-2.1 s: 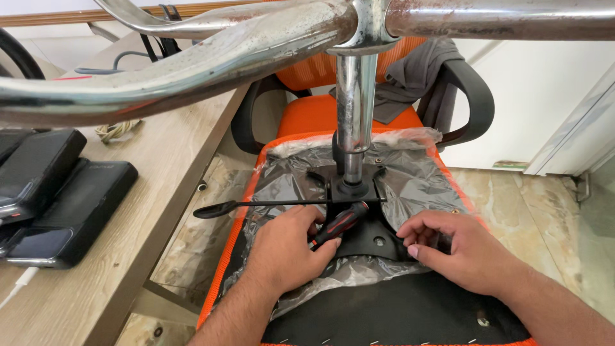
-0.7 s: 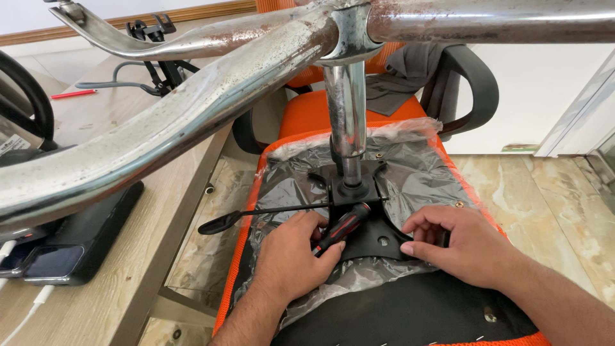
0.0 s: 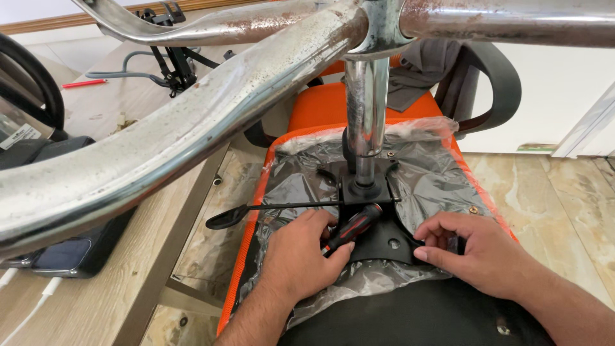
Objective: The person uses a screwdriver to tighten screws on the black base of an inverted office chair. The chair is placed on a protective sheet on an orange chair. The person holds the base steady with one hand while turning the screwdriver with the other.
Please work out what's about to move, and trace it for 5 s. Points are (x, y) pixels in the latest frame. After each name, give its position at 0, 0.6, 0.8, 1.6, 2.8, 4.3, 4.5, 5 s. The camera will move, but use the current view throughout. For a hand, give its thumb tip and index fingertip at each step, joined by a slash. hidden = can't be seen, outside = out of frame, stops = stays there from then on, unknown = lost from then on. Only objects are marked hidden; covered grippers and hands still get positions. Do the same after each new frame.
right hand: (416, 251)/(418, 238) (416, 250)/(415, 240) (416, 248)/(414, 238) (421, 245)/(420, 235) (428, 238)/(423, 231) (416, 252)/(413, 240) stops

